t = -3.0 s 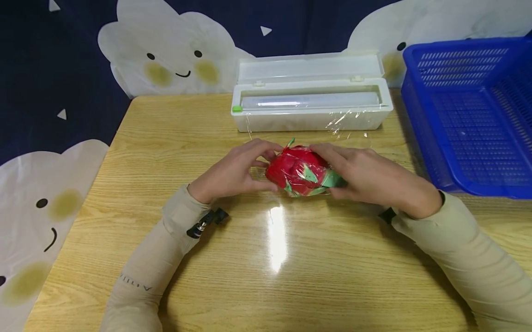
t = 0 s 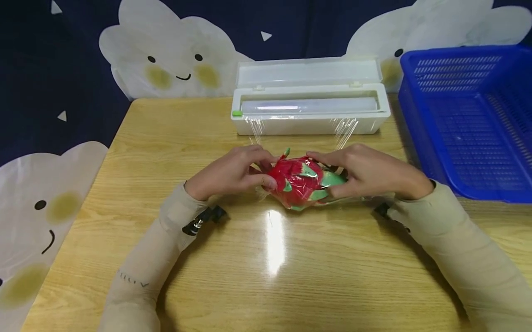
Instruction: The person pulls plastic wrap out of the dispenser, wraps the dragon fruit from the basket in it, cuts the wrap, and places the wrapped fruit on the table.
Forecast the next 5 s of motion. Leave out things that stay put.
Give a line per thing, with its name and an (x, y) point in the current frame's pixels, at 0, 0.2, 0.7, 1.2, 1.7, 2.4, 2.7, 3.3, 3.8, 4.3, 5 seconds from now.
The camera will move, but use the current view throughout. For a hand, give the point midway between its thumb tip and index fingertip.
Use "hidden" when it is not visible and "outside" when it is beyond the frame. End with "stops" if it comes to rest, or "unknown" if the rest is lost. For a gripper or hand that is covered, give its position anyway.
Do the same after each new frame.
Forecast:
red and green dragon fruit: (303, 182) (302, 181) (303, 181) (303, 182) (303, 184) (303, 187) (302, 189) (303, 191) stops
left hand: (279, 175) (279, 173) (279, 172) (280, 172) (280, 173) (280, 175) (280, 176) (279, 180) (278, 186) (279, 182) (291, 191)
right hand: (319, 173) (318, 171) (319, 171) (320, 171) (321, 173) (321, 175) (321, 177) (319, 182) (317, 186) stops

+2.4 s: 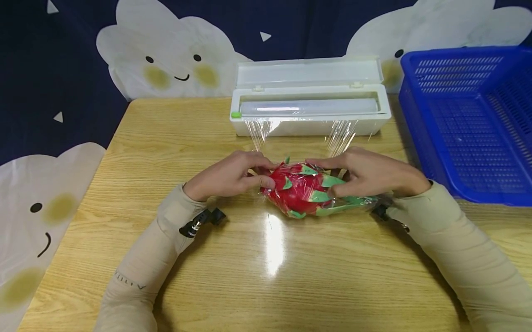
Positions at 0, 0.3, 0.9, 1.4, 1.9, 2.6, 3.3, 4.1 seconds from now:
left hand: (280, 177) (279, 178) (278, 182) (277, 188) (279, 183) (291, 193) stops
right hand: (321, 177) (321, 179) (319, 184) (318, 188) (319, 189) (321, 189) (318, 187) (324, 178)

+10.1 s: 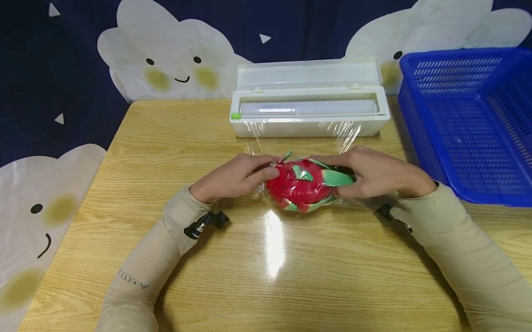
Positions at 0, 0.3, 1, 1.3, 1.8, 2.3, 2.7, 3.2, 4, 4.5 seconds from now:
left hand: (284, 167) (284, 166) (285, 167) (286, 168) (288, 172) (288, 172) (288, 171) (284, 167) (250, 127) (243, 117)

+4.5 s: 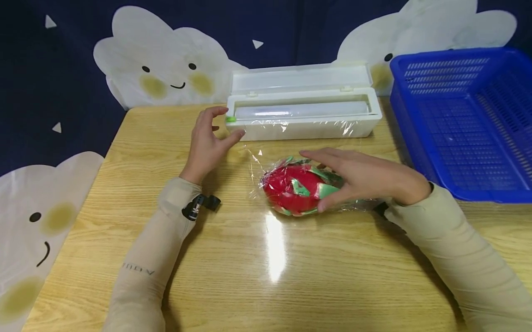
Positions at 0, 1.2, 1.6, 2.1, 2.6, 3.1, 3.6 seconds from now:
right hand: (311, 181) (312, 175) (315, 167) (312, 160) (294, 145) (276, 122) (258, 119)

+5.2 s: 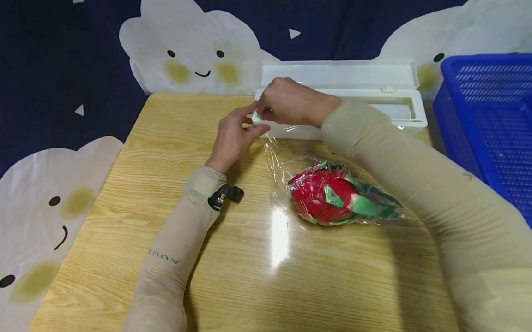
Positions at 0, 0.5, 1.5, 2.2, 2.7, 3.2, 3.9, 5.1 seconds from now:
small green slide cutter: (258, 115) (265, 117) (280, 117) (289, 118) (303, 118) (315, 118) (328, 118) (360, 117)
right hand: (264, 115) (269, 117) (287, 118) (295, 118) (307, 118) (321, 120) (333, 121) (364, 122)

